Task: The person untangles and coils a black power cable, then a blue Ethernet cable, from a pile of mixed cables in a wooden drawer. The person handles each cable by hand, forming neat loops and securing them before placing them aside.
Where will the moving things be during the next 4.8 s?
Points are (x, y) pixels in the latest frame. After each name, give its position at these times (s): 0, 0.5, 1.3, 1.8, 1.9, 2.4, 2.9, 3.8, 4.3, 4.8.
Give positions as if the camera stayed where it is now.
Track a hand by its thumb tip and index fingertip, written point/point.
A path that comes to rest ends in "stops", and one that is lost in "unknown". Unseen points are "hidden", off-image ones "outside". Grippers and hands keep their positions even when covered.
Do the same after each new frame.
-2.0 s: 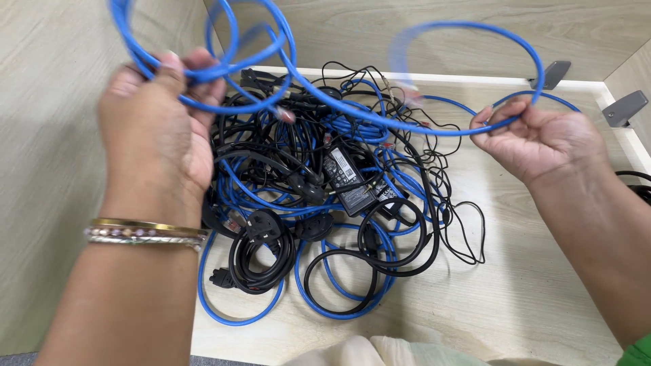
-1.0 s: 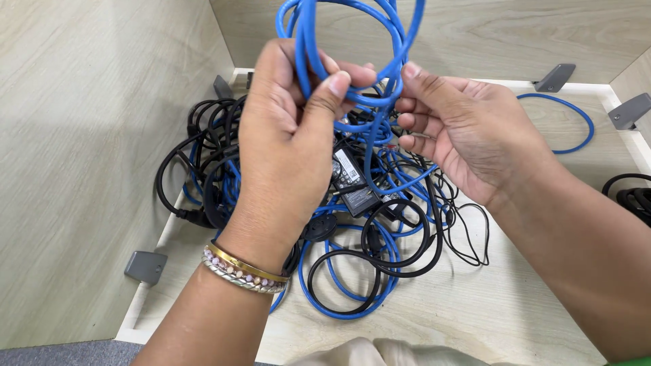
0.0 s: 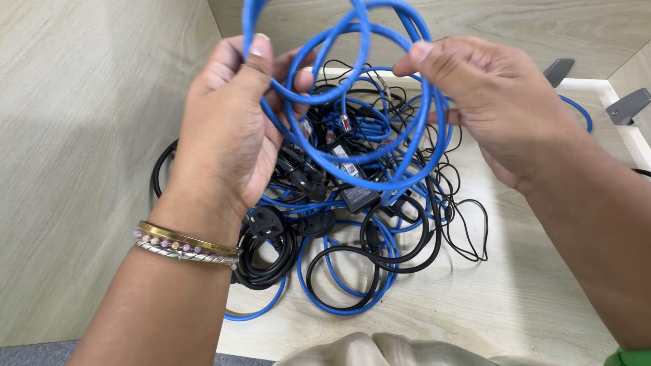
blue Ethernet cable: (351, 102) (351, 101) (327, 91) (359, 86) (352, 91) (369, 127) (428, 119) (445, 106) (462, 106) (399, 120)
left hand: (259, 38)/(274, 48) (266, 48)/(274, 56) (189, 17)/(225, 17) (281, 38)/(284, 13) (248, 24)/(258, 4) (285, 44)/(286, 42) (367, 71)/(355, 65) (368, 68)/(360, 90) (296, 114)/(287, 110) (328, 15)/outside
right hand: (424, 63)/(405, 76) (430, 74)/(432, 62) (452, 100)/(454, 82) (410, 89)/(394, 96) (447, 57)/(435, 67) (490, 71)/(493, 35) (516, 18)/(504, 33) outside/(507, 19) (587, 9)/(571, 32) (511, 21)/outside

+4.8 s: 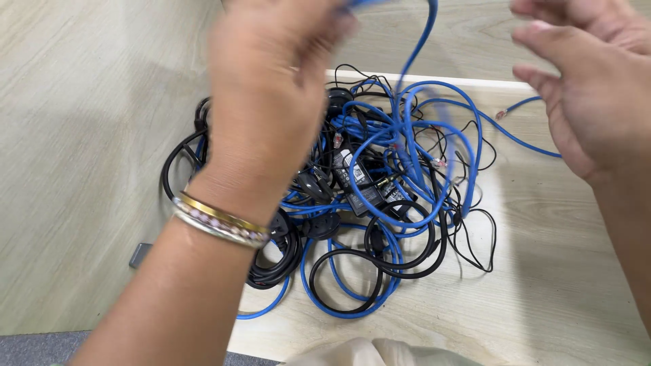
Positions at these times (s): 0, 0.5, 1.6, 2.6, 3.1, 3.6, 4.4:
blue Ethernet cable: (412, 127) (426, 114) (394, 162) (401, 193) (383, 193) (366, 200) (381, 207)
left hand: (344, 22)/outside (363, 57)/(343, 55) (307, 89)/(329, 110) (375, 176)/(355, 168) (347, 139)/(341, 138) (301, 118)/(309, 119) (338, 103)/(357, 126)
right hand: (530, 27)/outside (467, 33)/(470, 31) (393, 101)/(367, 96) (363, 178)/(368, 157) (369, 138)/(361, 152) (391, 107)/(377, 141) (391, 106)/(381, 147)

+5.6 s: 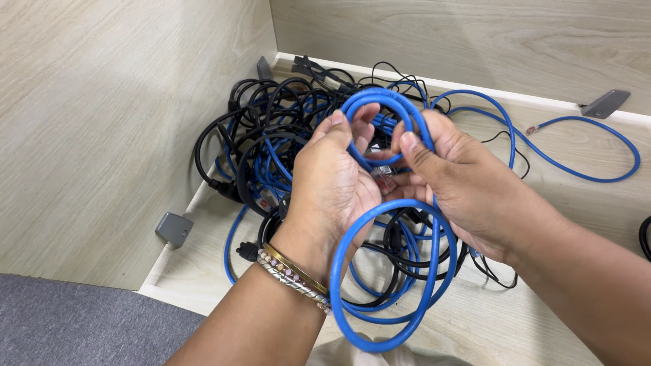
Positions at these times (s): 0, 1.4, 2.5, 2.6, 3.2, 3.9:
blue Ethernet cable: (395, 198) (420, 193) (435, 185) (439, 185) (428, 177) (413, 190)
left hand: (341, 121)/(365, 117) (398, 162)/(381, 130) (426, 164)/(413, 160) (423, 163)/(413, 160) (425, 135)/(419, 129) (391, 122)/(403, 129)
right hand: (407, 137)/(392, 142) (411, 132)/(399, 162) (415, 142)/(405, 119) (416, 145)/(408, 125) (423, 116)/(409, 99) (418, 138)/(395, 154)

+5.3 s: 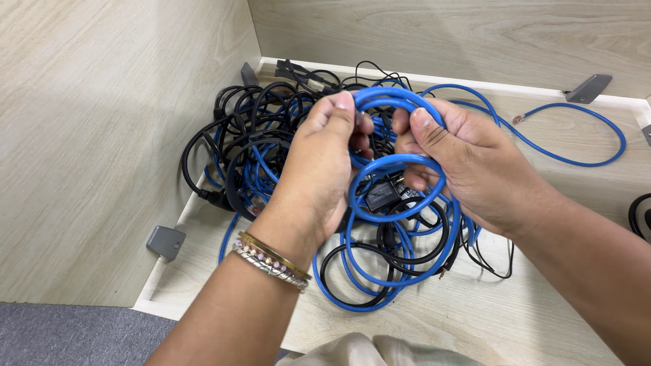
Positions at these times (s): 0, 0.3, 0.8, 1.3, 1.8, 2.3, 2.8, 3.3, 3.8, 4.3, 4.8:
blue Ethernet cable: (399, 165) (413, 180) (396, 146) (410, 153) (415, 165) (425, 111) (418, 115) (416, 144) (403, 133) (384, 162) (376, 143)
left hand: (346, 92)/(366, 111) (397, 130)/(374, 152) (324, 63)/(345, 105) (352, 88)/(371, 127) (412, 97)/(402, 138) (319, 35)/(337, 86) (331, 51)/(352, 96) (396, 70)/(409, 118) (374, 72)/(362, 123) (378, 89)/(354, 146) (352, 59)/(347, 121)
right hand: (416, 112)/(399, 137) (401, 138)/(387, 157) (425, 111)/(396, 128) (425, 111)/(409, 133) (405, 139)/(388, 141) (411, 103)/(395, 111) (404, 112)/(388, 123) (401, 117)/(401, 153) (410, 131)/(393, 153) (434, 83)/(392, 108) (410, 115)/(389, 143)

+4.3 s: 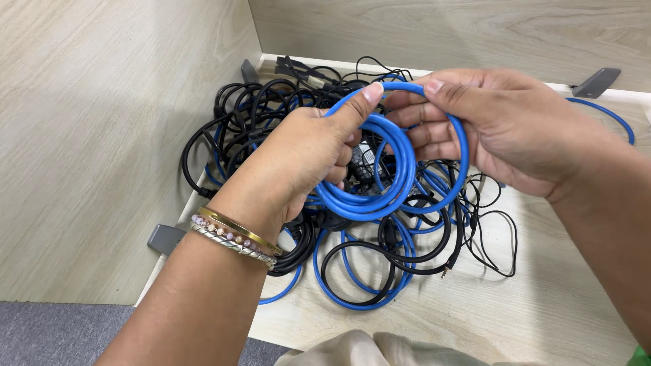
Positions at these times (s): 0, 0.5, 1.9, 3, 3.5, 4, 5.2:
blue Ethernet cable: (381, 158) (374, 138) (389, 134) (406, 137) (416, 148) (398, 88) (373, 86)
left hand: (375, 84)/(351, 142) (348, 54)/(344, 116) (331, 74)/(360, 101) (357, 88)/(387, 85) (421, 81)/(409, 136) (361, 24)/(374, 80) (348, 16)/(367, 55)
right hand: (432, 77)/(390, 104) (408, 111)/(387, 139) (419, 92)/(407, 124) (434, 91)/(397, 118) (426, 95)/(410, 103) (459, 65)/(408, 93) (431, 71)/(395, 86)

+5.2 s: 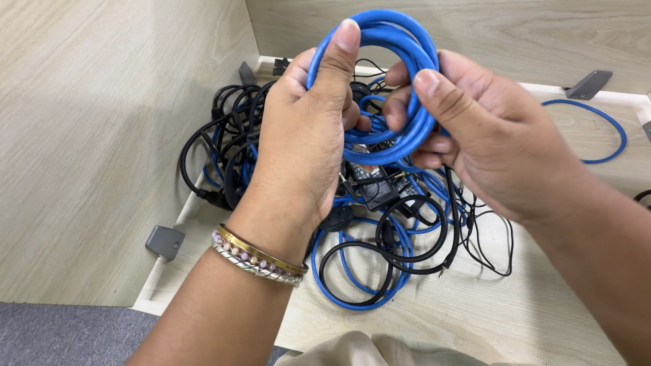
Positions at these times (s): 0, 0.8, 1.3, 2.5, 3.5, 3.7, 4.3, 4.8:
blue Ethernet cable: (374, 88) (400, 101) (383, 108) (380, 99) (351, 127) (353, 129) (380, 155) (374, 142)
left hand: (350, 20)/(368, 58) (359, 57)/(373, 102) (388, 42)/(382, 76) (337, 53)/(351, 89) (326, 64)/(325, 103) (321, 71)/(318, 111) (380, 99)/(370, 128) (383, 92)/(366, 119)
right hand: (432, 74)/(396, 89) (436, 79)/(419, 116) (408, 102)/(396, 102) (405, 117)/(394, 106) (401, 119)/(387, 106) (397, 135)/(387, 109) (398, 138)/(397, 128) (399, 127)/(379, 129)

